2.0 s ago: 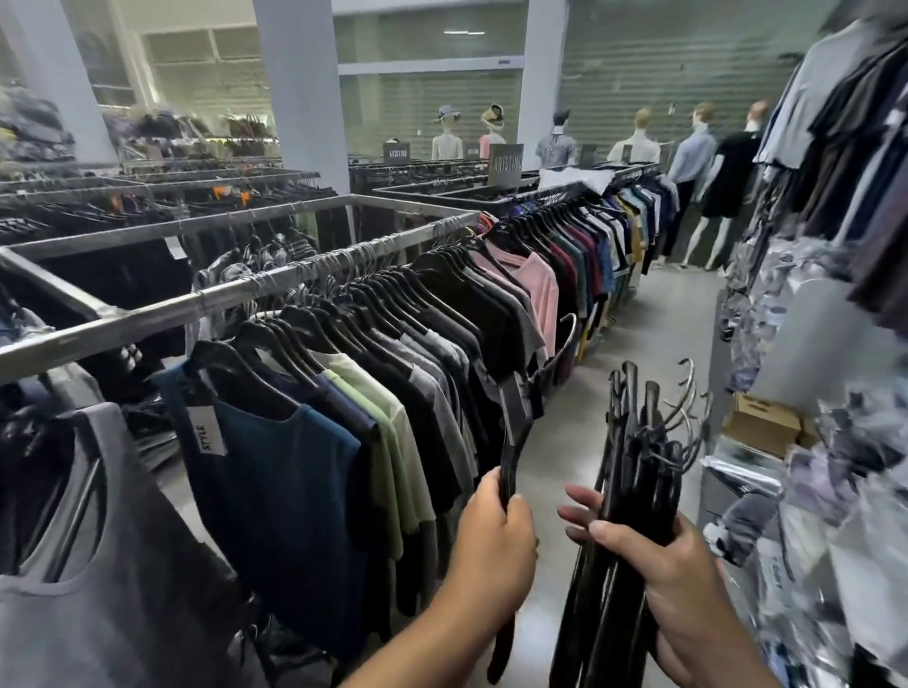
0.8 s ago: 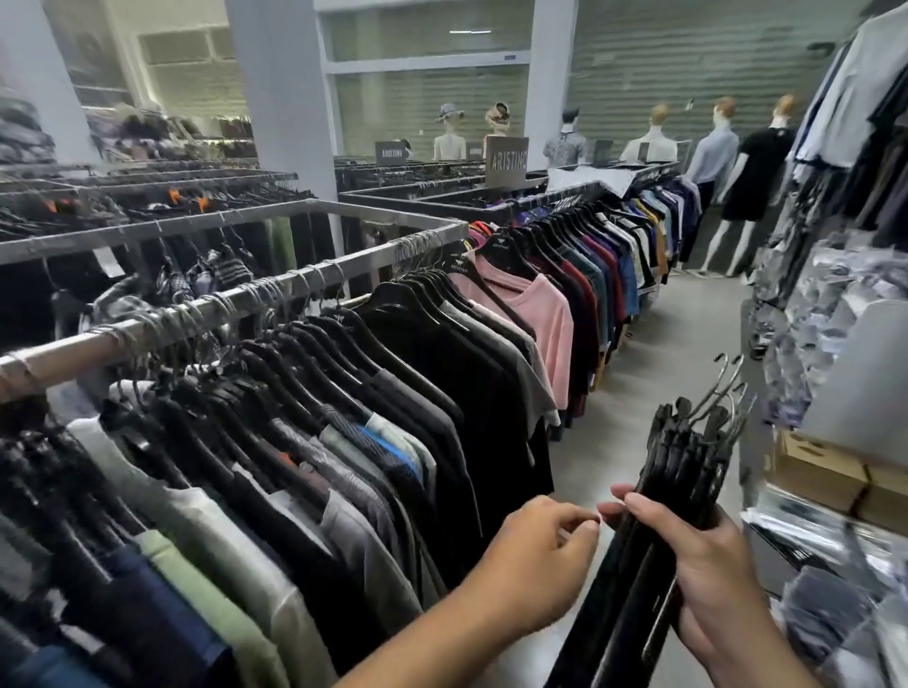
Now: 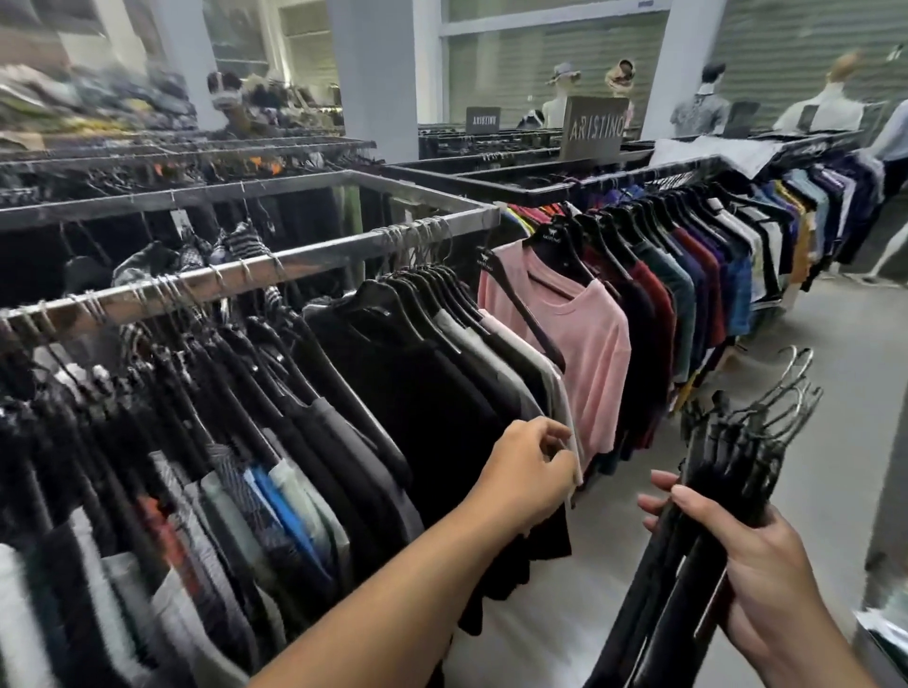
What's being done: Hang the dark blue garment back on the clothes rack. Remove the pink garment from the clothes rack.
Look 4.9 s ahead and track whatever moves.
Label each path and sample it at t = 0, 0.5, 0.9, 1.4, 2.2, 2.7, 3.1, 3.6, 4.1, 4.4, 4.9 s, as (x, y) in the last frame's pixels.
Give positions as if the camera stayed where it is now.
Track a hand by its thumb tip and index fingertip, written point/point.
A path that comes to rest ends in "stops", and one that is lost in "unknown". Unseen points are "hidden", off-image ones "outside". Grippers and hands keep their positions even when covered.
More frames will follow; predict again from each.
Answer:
bundle of black hangers: (698, 539) (641, 471) (652, 455) (662, 456) (703, 408) (729, 405) (729, 414) (759, 412) (748, 412) (747, 407) (756, 383)
black plastic hanger: (340, 390) (340, 390) (308, 362) (389, 342) (660, 280) (699, 361) hidden hidden hidden hidden hidden
black plastic hanger: (522, 312) (522, 312) (522, 312) (522, 312) (522, 312) (522, 312) (522, 312) (520, 304) (549, 282) (620, 284) (734, 318)
left hand: (564, 451)/(575, 438) (393, 387)/(360, 324) (376, 385)/(294, 340) (412, 337)/(401, 327) (695, 349)/(657, 254) (695, 384)/(696, 334) (725, 380)/(712, 345) (555, 311)/(535, 307) (564, 294)/(572, 265) (637, 298)/(600, 215) (719, 352)/(760, 316)
right hand: (676, 495)/(662, 484) (623, 431)/(609, 423) (628, 413)/(615, 408) (645, 408)/(631, 405) (674, 369)/(651, 359) (718, 354)/(694, 337) (714, 366)/(711, 355) (738, 380)/(732, 371) (727, 382)/(722, 374) (729, 365)/(730, 355) (746, 333)/(748, 320)

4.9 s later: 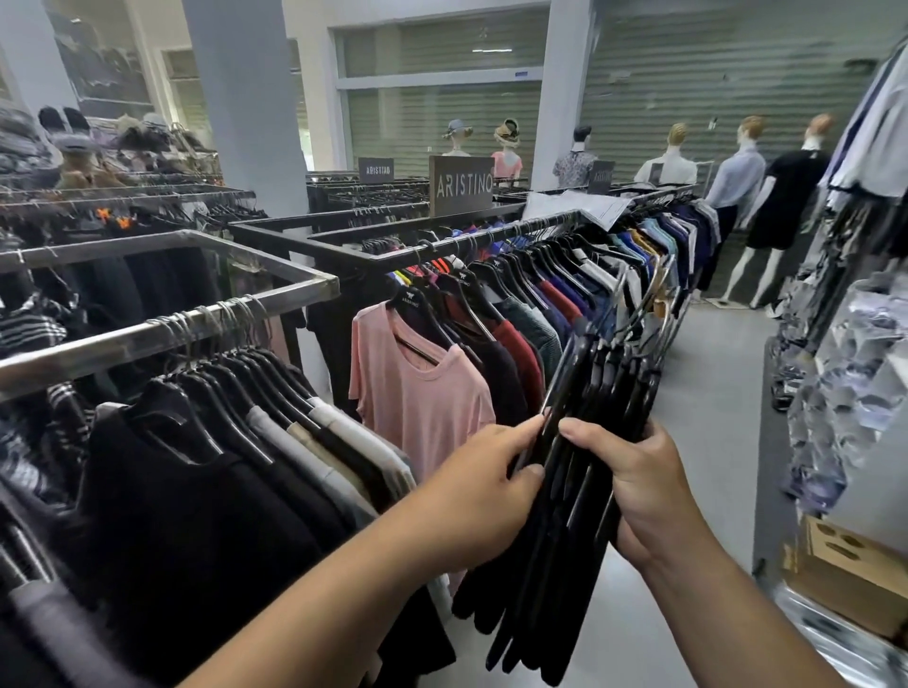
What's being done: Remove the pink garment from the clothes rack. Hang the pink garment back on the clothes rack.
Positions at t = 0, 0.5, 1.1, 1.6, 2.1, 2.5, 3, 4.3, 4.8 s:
bundle of black hangers: (575, 489) (472, 459) hidden hidden hidden hidden hidden hidden hidden
left hand: (530, 460)/(569, 413) (443, 428)/(431, 322) unknown
right hand: (562, 428)/(569, 407) (435, 401)/(419, 351) unknown

